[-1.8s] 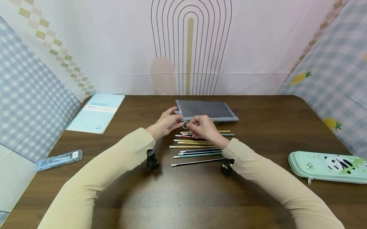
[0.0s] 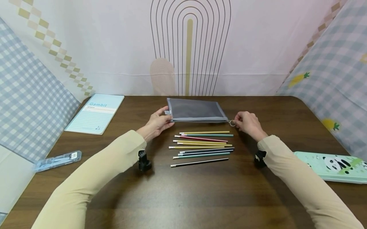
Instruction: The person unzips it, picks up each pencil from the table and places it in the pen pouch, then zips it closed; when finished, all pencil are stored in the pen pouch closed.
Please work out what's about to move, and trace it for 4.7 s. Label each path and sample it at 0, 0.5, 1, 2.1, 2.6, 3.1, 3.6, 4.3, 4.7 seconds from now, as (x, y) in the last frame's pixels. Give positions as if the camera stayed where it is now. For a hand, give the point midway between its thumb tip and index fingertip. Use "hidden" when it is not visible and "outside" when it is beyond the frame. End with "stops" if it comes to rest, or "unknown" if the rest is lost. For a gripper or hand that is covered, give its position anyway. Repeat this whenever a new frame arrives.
gray mesh zipper pouch: (197, 110) (198, 111) (200, 111) (203, 109) (197, 108) (196, 110) (205, 112) (237, 123) (238, 123)
left hand: (172, 112) (173, 112) (175, 112) (183, 118) (192, 117) (194, 115) (205, 116) (200, 127) (195, 132)
right hand: (237, 122) (237, 123) (230, 114) (225, 113) (221, 116) (224, 110) (209, 112) (238, 113) (239, 115)

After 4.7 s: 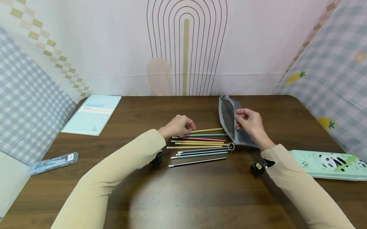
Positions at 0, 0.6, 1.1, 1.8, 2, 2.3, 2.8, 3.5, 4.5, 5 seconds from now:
gray mesh zipper pouch: (235, 123) (233, 123) (231, 124) (232, 124) (231, 124) stops
yellow pencil: (199, 131) (200, 121) (222, 121) hidden hidden hidden hidden hidden hidden hidden
teal pencil: (204, 135) (204, 135) (204, 135) (204, 135) (204, 135) (204, 135) (198, 134) (199, 123) hidden hidden
left hand: (193, 132) (199, 125) (224, 123) (216, 121) (204, 126) (198, 132) (195, 135) (195, 129) (225, 123) (200, 132)
right hand: (236, 114) (234, 115) (230, 116) stops

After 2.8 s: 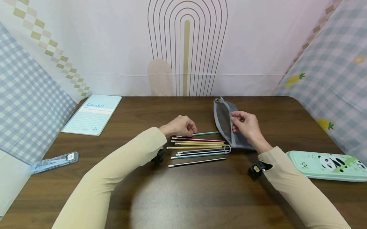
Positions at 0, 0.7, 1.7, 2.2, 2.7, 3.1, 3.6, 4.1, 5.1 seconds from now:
teal pencil: (198, 134) (199, 124) hidden hidden hidden hidden hidden hidden hidden
red pencil: (199, 139) (199, 139) (199, 139) (199, 139) (199, 139) (194, 137) (189, 129) (210, 127) hidden
left hand: (195, 135) (194, 129) (224, 124) (200, 132) (194, 139) (190, 138) (187, 133) (211, 128) (218, 124)

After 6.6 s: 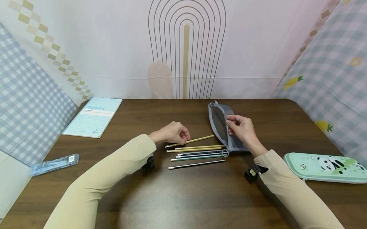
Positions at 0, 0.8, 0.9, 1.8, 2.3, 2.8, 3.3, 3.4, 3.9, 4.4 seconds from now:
yellow pencil: (190, 141) (211, 128) (213, 127) hidden hidden hidden hidden hidden hidden hidden
yellow pencil: (201, 147) (201, 147) (201, 147) (201, 147) (201, 147) (199, 148) (193, 140) (193, 140) (202, 131) (217, 127)
left hand: (187, 141) (213, 127) (216, 126) (213, 131) (198, 146) (197, 150) (190, 142) (190, 141) (203, 132) (221, 126)

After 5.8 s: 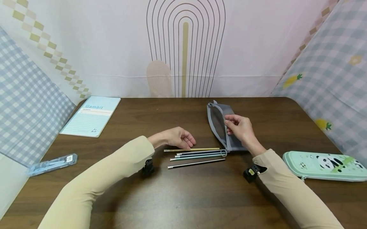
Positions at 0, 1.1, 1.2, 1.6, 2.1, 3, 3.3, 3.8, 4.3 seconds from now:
yellow pencil: (192, 149) (188, 136) (191, 134) (207, 131) (216, 127) hidden hidden hidden hidden
left hand: (193, 147) (188, 137) (192, 135) (209, 129) (219, 125) (217, 127) (205, 143) (198, 152) (196, 153)

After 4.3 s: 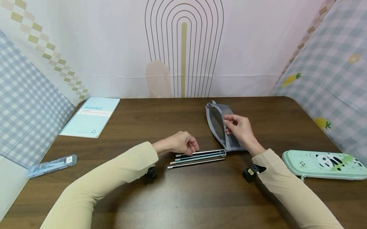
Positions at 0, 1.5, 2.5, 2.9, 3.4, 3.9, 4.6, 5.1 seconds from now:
black pencil: (202, 152) (217, 126) hidden hidden hidden hidden hidden hidden
dark blue pencil: (201, 156) (201, 156) (201, 156) (201, 156) (201, 156) (197, 156) (198, 131) (211, 126)
left hand: (195, 153) (219, 130) (212, 138) (199, 153) (198, 157) (191, 157) (198, 134) (213, 127)

